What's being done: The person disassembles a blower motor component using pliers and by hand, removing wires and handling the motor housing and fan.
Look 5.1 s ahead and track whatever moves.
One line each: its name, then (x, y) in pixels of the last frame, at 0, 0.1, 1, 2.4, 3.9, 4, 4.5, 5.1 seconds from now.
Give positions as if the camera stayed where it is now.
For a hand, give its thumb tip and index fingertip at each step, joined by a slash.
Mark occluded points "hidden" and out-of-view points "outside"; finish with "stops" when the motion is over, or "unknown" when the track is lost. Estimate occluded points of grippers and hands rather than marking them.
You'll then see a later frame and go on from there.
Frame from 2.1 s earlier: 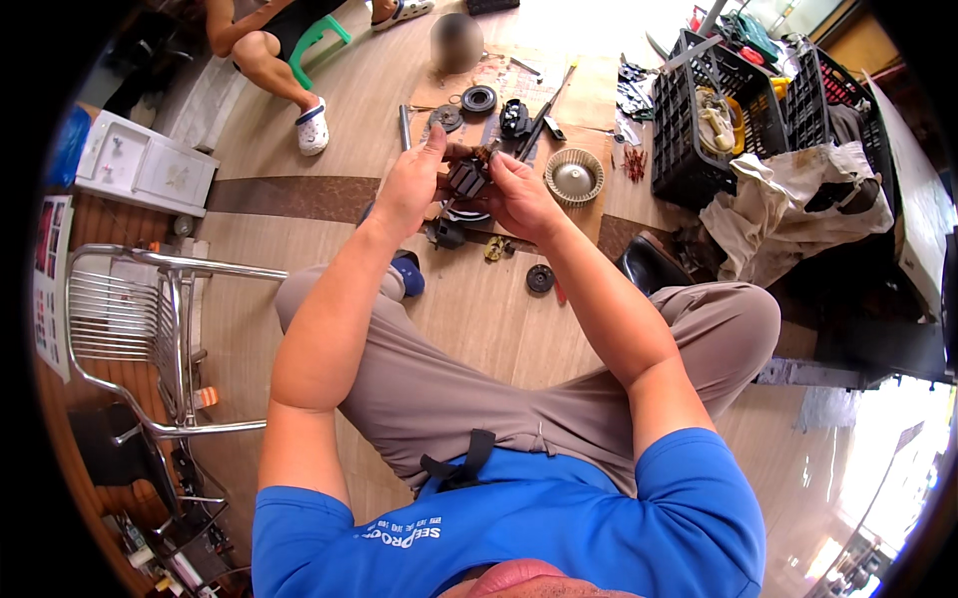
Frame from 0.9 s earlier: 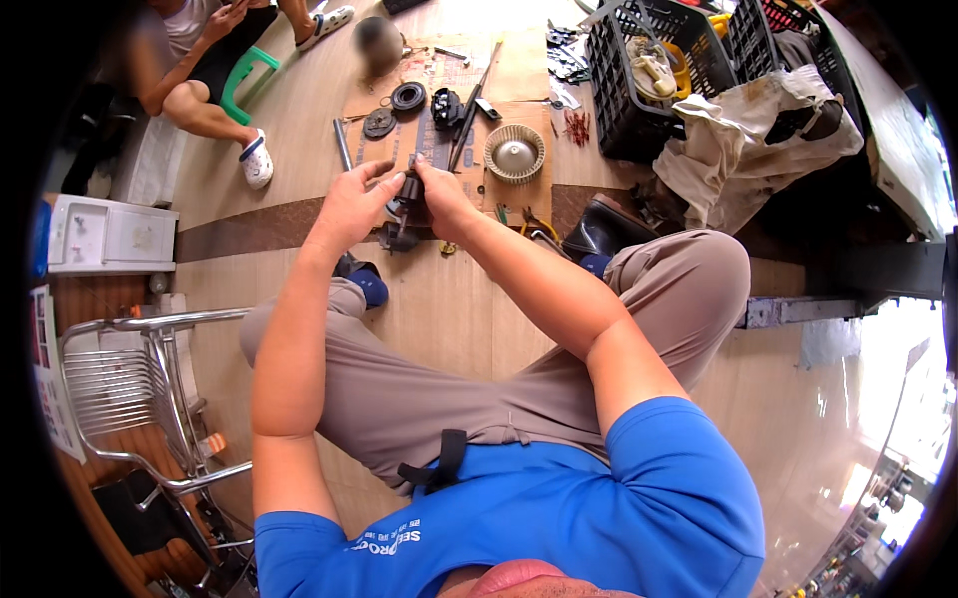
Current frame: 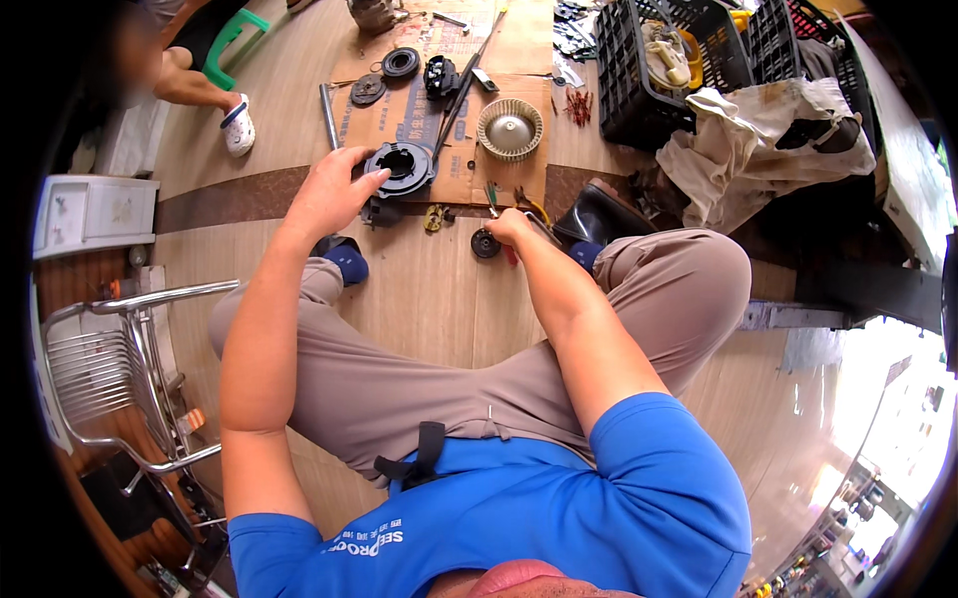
motor rotor with shaft and copper commutator: hidden hidden hidden (412, 183) (428, 188) (428, 187) (429, 186) (457, 84)
left hand: (382, 172)/(369, 155) (381, 178)/(367, 161) (382, 194)/(369, 170) (387, 197)/(393, 172) (388, 186)/(415, 196) (387, 185)/(414, 194) (390, 186)/(417, 184) (311, 138)/(327, 140)
right hand: (491, 227)/(498, 232) (483, 232)/(491, 235) (482, 228)/(491, 228) (398, 226)/(391, 164) (404, 223)/(438, 179) (405, 222)/(434, 179) (425, 210)/(429, 170) (442, 102)/(446, 89)

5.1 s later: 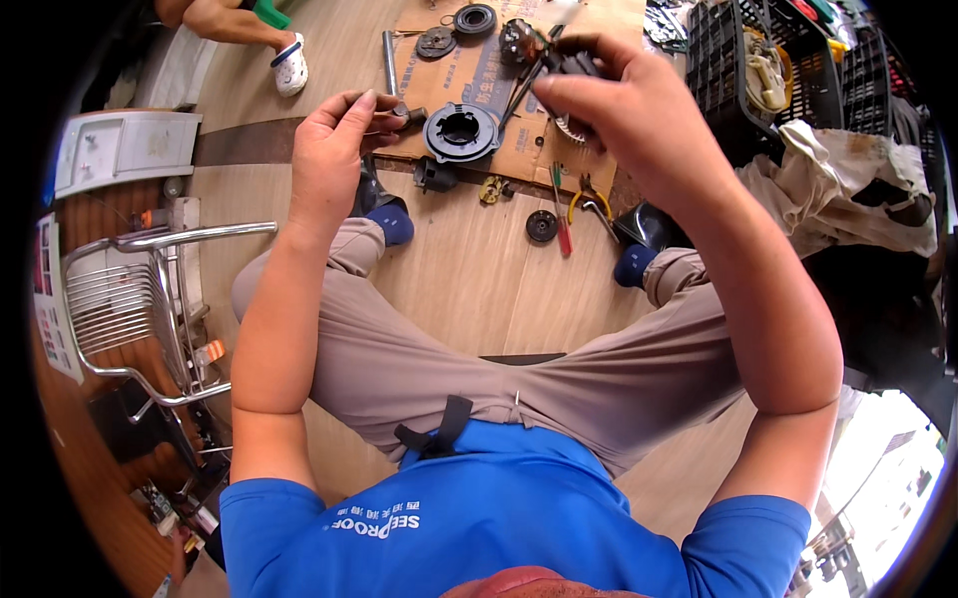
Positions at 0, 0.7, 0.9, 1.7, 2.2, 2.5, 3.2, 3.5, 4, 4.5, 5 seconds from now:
motor rotor with shaft and copper commutator: (560, 72) (648, 145) (660, 154) (628, 82) (592, 73) (615, 72) (588, 68) (520, 52) (517, 105) (490, 144) (490, 143)
black cylindrical motor housing: (434, 175) (434, 175) (434, 175) (434, 175) (434, 175) (434, 175) (410, 162) (335, 106) (337, 111) (378, 141) (394, 138)
left hand: (372, 99)/(392, 102) (410, 127)/(403, 125) (427, 122)/(418, 123) (403, 189)/(420, 195) (513, 212)/(505, 214) (420, 187)/(438, 195) (407, 172)/(409, 159) (315, 127)/(347, 87) (278, 111)/(327, 67) (327, 138)/(363, 105) (344, 132)/(376, 104)
right hand: (541, 91)/(545, 72) (600, 118)/(601, 68) (622, 54)/(607, 69) (612, 55)/(619, 39) (583, 46)/(583, 38) (614, 63)/(609, 43) (566, 58)/(565, 36) (495, 43)/(501, 25) (501, 113)/(494, 83) (492, 139)/(477, 116) (487, 171)/(476, 121)

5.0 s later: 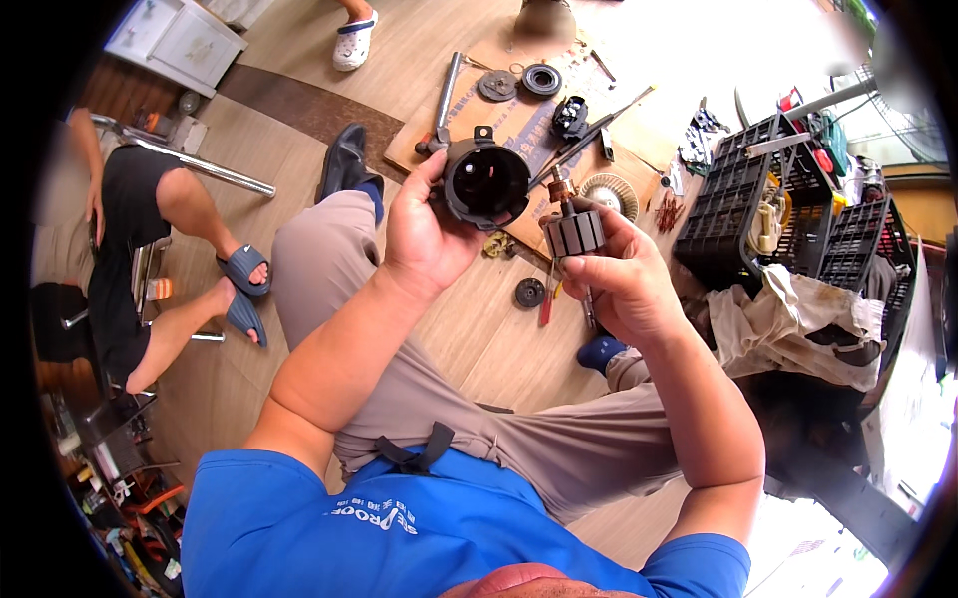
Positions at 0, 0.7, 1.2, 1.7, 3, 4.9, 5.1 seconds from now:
motor rotor with shaft and copper commutator: (575, 233) (608, 225) (604, 227) (602, 208) (645, 194) (652, 201) (656, 214)
black cylindrical motor housing: (485, 184) (488, 193) (491, 200) (488, 201) (494, 211) (491, 269) (491, 269)
left hand: (439, 154)/(482, 144) (442, 161)/(480, 153) (445, 167)/(483, 159) (446, 167)/(485, 160) (450, 176)/(493, 172) (522, 218)/(517, 212) (528, 213)/(527, 210)
right hand: (571, 259)/(564, 206) (605, 253)/(599, 190) (607, 211)/(593, 198) (575, 226)/(592, 191) (661, 181)/(666, 160) (666, 186)/(675, 184) (665, 200)/(679, 197)

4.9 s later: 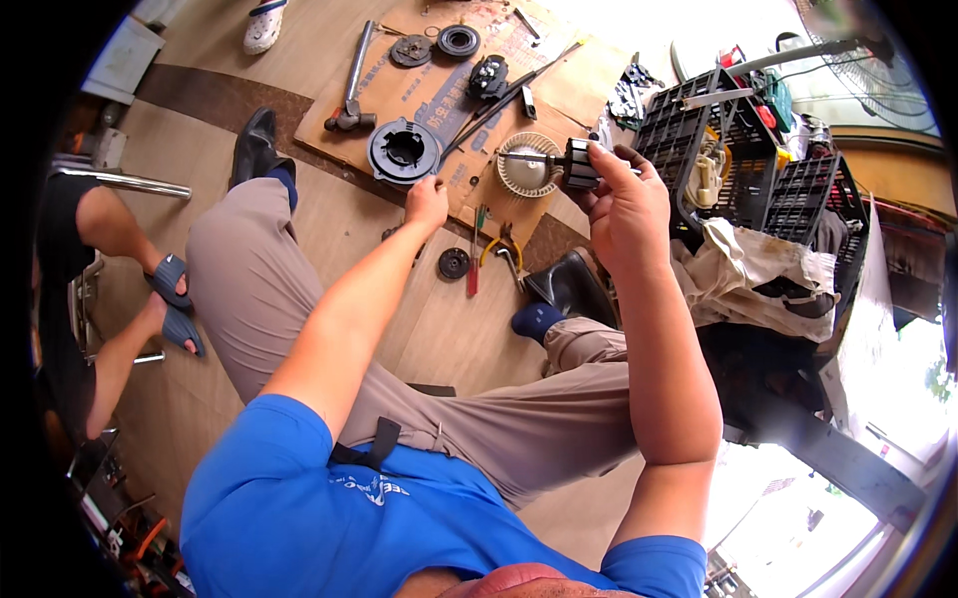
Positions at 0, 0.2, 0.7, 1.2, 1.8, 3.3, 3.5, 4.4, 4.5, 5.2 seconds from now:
motor rotor with shaft and copper commutator: (582, 163) (587, 177) (565, 201) (576, 201) (548, 173) (491, 196) (491, 198) (491, 224) (488, 229) (497, 228)
small black washer: (473, 181) (473, 181) (470, 174) (467, 168) (591, 95) (502, 166) (525, 183) (534, 231) (530, 244) hidden
left hand: (445, 187)/(439, 181) (452, 182)/(451, 179) (474, 182)/(476, 177) (472, 175)/(469, 172) (537, 81)/(540, 80) (426, 129)/(440, 106) (437, 143)/(455, 122) (443, 166)/(445, 160) (452, 171)/(453, 166) (436, 178)/(507, 161)
right hand: (599, 146)/(609, 143) (598, 161)/(614, 157) (548, 205)/(590, 168) (556, 204)/(584, 175) (539, 165)/(542, 128) (476, 208)/(478, 159) (478, 201)/(476, 159) (469, 205)/(468, 153) (468, 198)/(462, 158) (464, 243)/(468, 175)

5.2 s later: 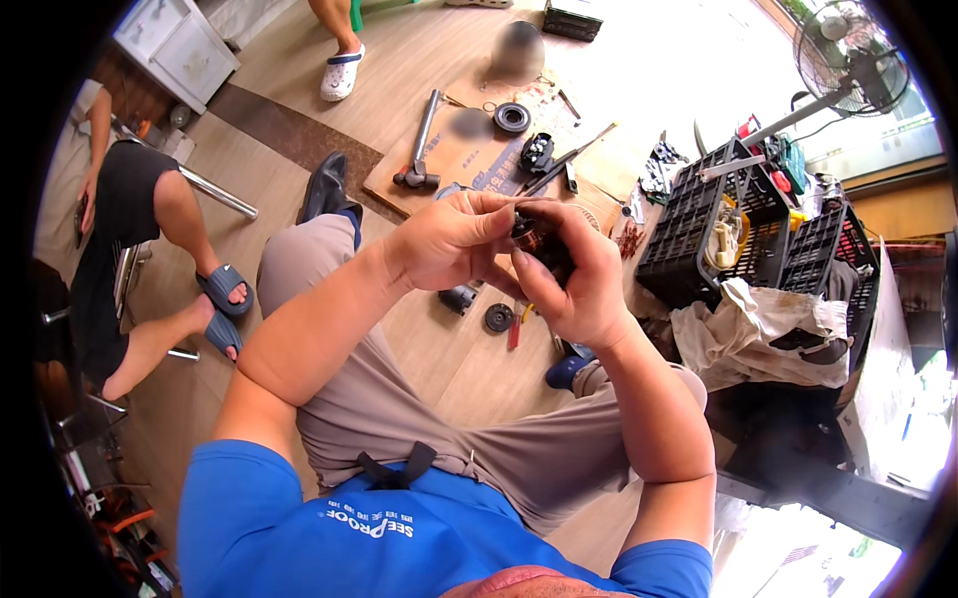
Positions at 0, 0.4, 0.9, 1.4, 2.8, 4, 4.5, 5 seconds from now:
motor rotor with shaft and copper commutator: (545, 250) (554, 244) (555, 243) (602, 222) (613, 239) (606, 204) (547, 236) (533, 247)
black cylindrical motor housing: (458, 298) (458, 298) (458, 298) (458, 298) (450, 292) (453, 203) (449, 212) (452, 218)
left hand: (505, 209)/(553, 206) (511, 205)/(554, 210) (508, 183)/(554, 202) (458, 146)/(489, 170) (443, 273)/(448, 277) (409, 175)/(461, 172) (407, 184)/(450, 177) (411, 190)/(454, 183)
right hand: (521, 258)/(527, 210) (524, 249)/(533, 209) (515, 259)/(569, 179) (618, 185)/(594, 187) (665, 175)/(640, 170) (606, 194)/(611, 163) (536, 260)/(535, 191) (525, 269)/(523, 212)

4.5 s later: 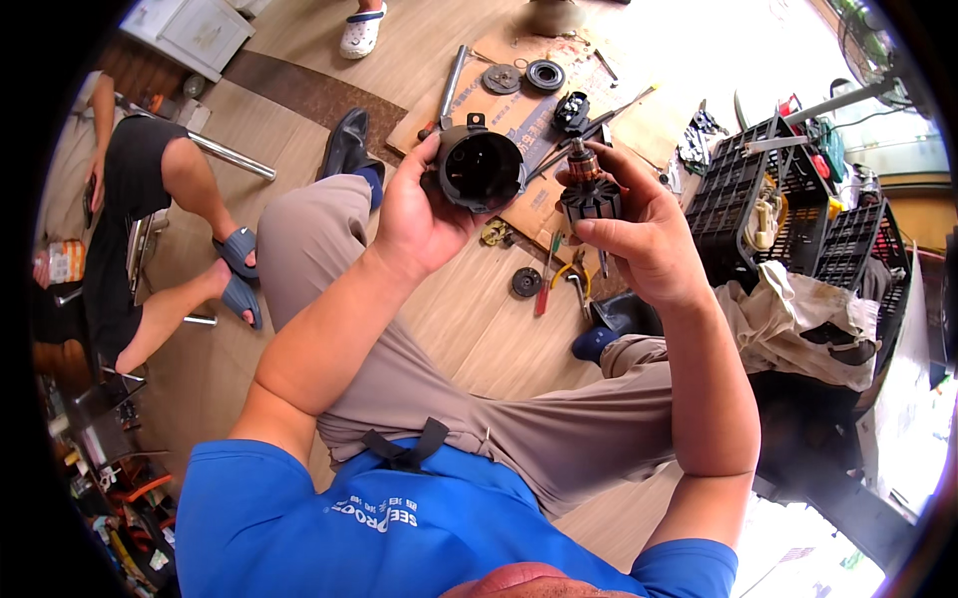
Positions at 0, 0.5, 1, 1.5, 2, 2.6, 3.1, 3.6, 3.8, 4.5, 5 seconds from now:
motor rotor with shaft and copper commutator: (590, 200) (573, 211) (546, 232) (530, 228) (527, 223) (535, 226) (540, 221) (523, 217) (515, 216) (504, 221) (516, 217)
black cylindrical motor housing: (479, 169) (482, 175) (491, 180) (495, 191) (493, 190) (483, 179) (481, 194) (478, 192) (479, 190) (481, 191) (485, 195)
left hand: (432, 138)/(481, 131) (437, 144)/(485, 138) (447, 149)/(494, 146) (467, 169)/(506, 170) (466, 169)/(499, 166) (481, 174)/(461, 144) (463, 161)/(493, 161) (455, 165)/(495, 166) (462, 168)/(500, 168) (464, 170)/(496, 171) (471, 173)/(484, 169)
right hand: (578, 227)/(577, 149) (565, 236)/(563, 172) (536, 269)/(535, 212) (542, 261)/(543, 206) (532, 261)/(545, 208) (521, 255)/(553, 238) (526, 245)/(551, 236) (517, 245)/(549, 226) (508, 247)/(542, 226) (504, 250)/(533, 234) (517, 239)/(542, 233)

